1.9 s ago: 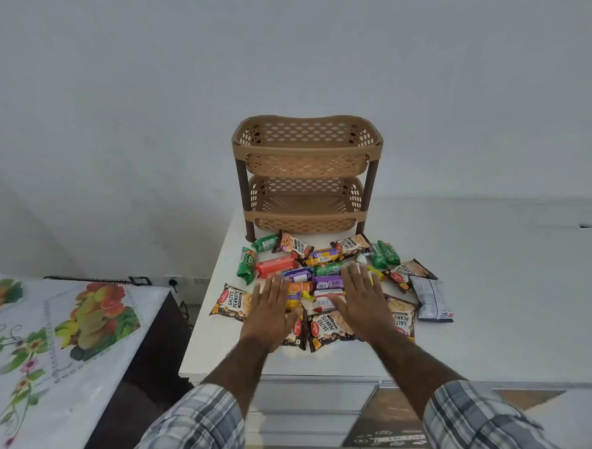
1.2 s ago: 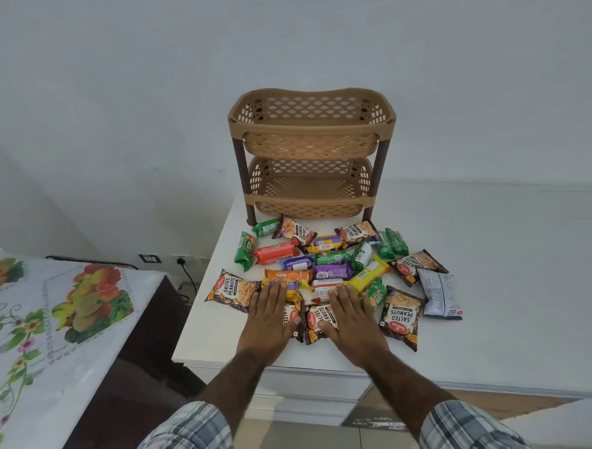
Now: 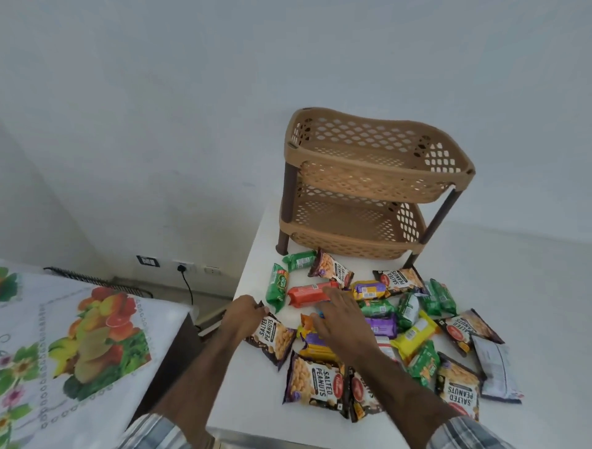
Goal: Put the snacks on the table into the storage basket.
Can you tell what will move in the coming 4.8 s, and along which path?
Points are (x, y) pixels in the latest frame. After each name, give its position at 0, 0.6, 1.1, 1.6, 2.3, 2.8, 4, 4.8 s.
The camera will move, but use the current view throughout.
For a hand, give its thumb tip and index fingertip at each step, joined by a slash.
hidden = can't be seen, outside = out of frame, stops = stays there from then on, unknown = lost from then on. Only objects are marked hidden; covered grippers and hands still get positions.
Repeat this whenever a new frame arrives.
salted peanuts packet: (271, 335) (314, 246) (320, 214) (309, 219) (317, 221) stops
green biscuit packet: (277, 286) (277, 286) (282, 275) (275, 268) (334, 116) (338, 174) (333, 173) (333, 173)
red biscuit packet: (311, 293) (311, 293) (311, 293) (311, 293) (311, 293) (319, 292) (355, 122) (345, 158)
left hand: (266, 307)/(257, 320) (284, 229)/(288, 244) (290, 279)/(275, 274) (278, 262)/(273, 261) (313, 259)/(307, 251) (314, 306)/(308, 282) (305, 226)/(307, 233) (315, 264)/(312, 267)
right hand: (313, 312)/(316, 303) (325, 252)/(327, 248) (329, 212)/(335, 209) (324, 213)/(321, 205) (333, 137)/(345, 119) (337, 153)/(336, 151) (358, 137)/(358, 112) (351, 124)/(344, 116)

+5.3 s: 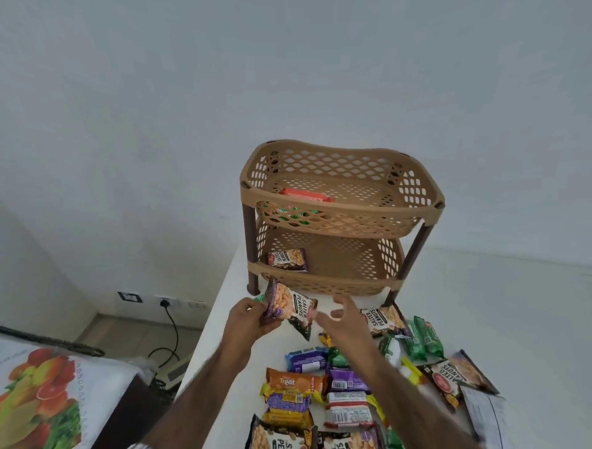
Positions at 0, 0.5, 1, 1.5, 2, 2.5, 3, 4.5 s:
salted peanuts packet: (290, 306) (319, 260) (302, 251) (287, 243) stops
small green biscuit packet: (260, 298) (260, 298) (284, 289) (278, 290) (298, 283) (292, 161) (285, 186) (285, 186)
salted peanuts packet: (280, 436) (280, 436) hidden hidden hidden hidden hidden (274, 448)
left hand: (266, 301)/(268, 306) (268, 294)/(267, 298) (281, 306)/(275, 292) (275, 306)/(271, 290) (289, 287)/(282, 270) (282, 313)/(281, 314) (279, 338)/(277, 331) (248, 415)/(247, 425)
right hand: (311, 309)/(328, 300) (329, 264)/(330, 263) unknown

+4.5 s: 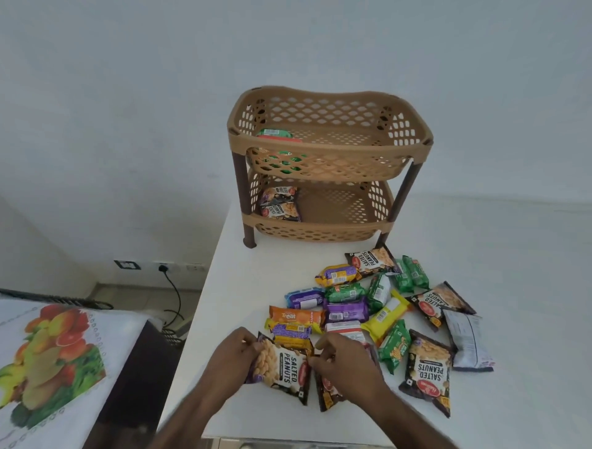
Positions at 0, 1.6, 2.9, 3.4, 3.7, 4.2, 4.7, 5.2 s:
salted peanuts packet: (281, 368) (366, 148) hidden (367, 152) stops
salted peanuts packet: (372, 261) (372, 261) (381, 128) (351, 137) (355, 138) (361, 140) stops
green and white biscuit packet: (378, 291) (378, 291) (378, 291) (378, 291) (378, 291) (378, 291) (365, 275) (323, 203)
left hand: (255, 344)/(256, 352) (371, 139)/(354, 136) (415, 93)/(395, 108) (380, 116)/(368, 120) unknown
right hand: (307, 359)/(314, 349) (406, 269)/(399, 263) (476, 154)/(463, 159) (437, 260)/(433, 266) (433, 266)/(431, 269) (371, 304)/(369, 270) (370, 281)/(374, 272) (320, 213)/(326, 189)

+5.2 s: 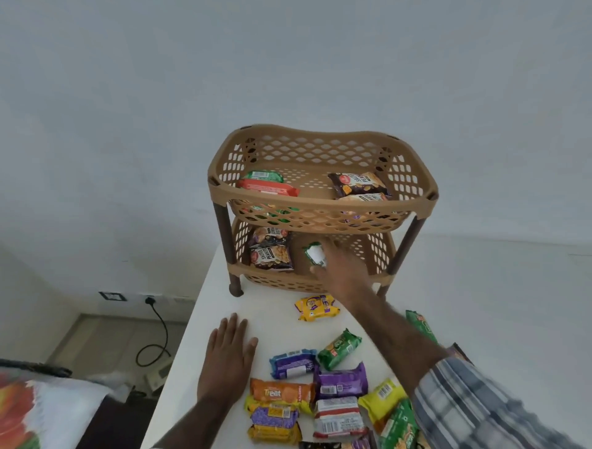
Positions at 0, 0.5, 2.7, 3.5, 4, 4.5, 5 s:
green and white biscuit packet: (315, 254) (302, 263) stops
yellow and purple biscuit packet: (317, 307) (317, 307) (298, 243) stops
blue and purple biscuit packet: (293, 364) (293, 364) (293, 364) (289, 358) (324, 239) (312, 240) (315, 238)
left hand: (252, 338)/(241, 316) (252, 337)/(241, 314) (272, 327)/(257, 300) stops
right hand: (311, 266)/(318, 238) (300, 259)/(307, 250) (318, 252)/(318, 244) (296, 364)/(298, 348) (315, 235)/(321, 237) (313, 239)/(317, 242) (282, 390)/(284, 366)

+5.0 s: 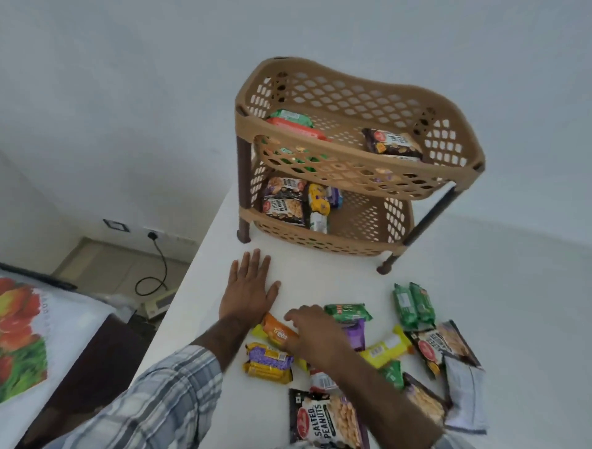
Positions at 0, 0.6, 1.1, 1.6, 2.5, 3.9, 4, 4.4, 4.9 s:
orange and yellow Treat packet: (278, 332) (329, 244) (340, 224) stops
yellow and purple biscuit packet: (269, 362) (269, 362) (269, 362) (269, 362) (344, 68) (294, 106) stops
long yellow and orange packet: (387, 348) (387, 348) (387, 348) (387, 348) (387, 348) (373, 358) (372, 359) (372, 350) (380, 88)
left hand: (276, 280)/(266, 254) (278, 280)/(267, 254) (278, 278)/(267, 253) (276, 280)/(265, 255) (278, 295)/(271, 274) (313, 342)/(321, 323) (307, 336)/(313, 313) (293, 319)/(299, 294) (289, 334)/(288, 328)
right hand: (282, 337)/(285, 315) (322, 246)/(330, 243) (338, 223)/(342, 215) (281, 341)/(285, 309) (335, 86)/(353, 68) (404, 366)/(379, 334) (401, 359)/(379, 334) (396, 356)/(382, 334) (363, 86)/(371, 98)

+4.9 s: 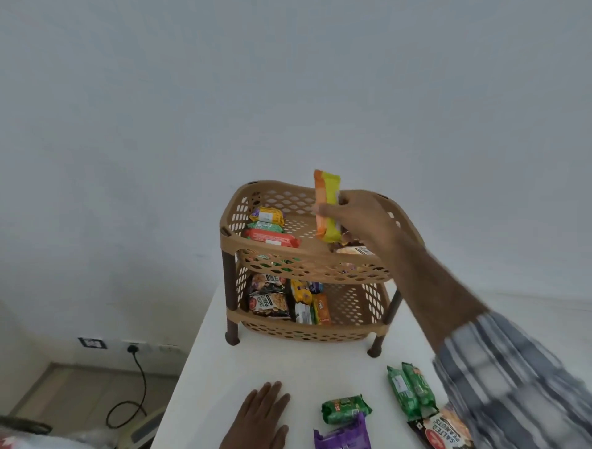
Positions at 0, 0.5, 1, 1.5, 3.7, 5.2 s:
long yellow and orange packet: (327, 206) (302, 223) (297, 223) stops
salted peanuts packet: outside outside outside outside (346, 311) (348, 316)
salted peanuts packet: (444, 431) (444, 431) (444, 431) (444, 431) (457, 426) hidden
left hand: (286, 446)/(285, 438) (285, 418)/(284, 430) (281, 421)/(282, 390) outside (353, 296)/(354, 293) unknown
right hand: (315, 207)/(323, 212) (294, 219)/(302, 223) (372, 313)/(370, 313) outside outside/(448, 445) unknown

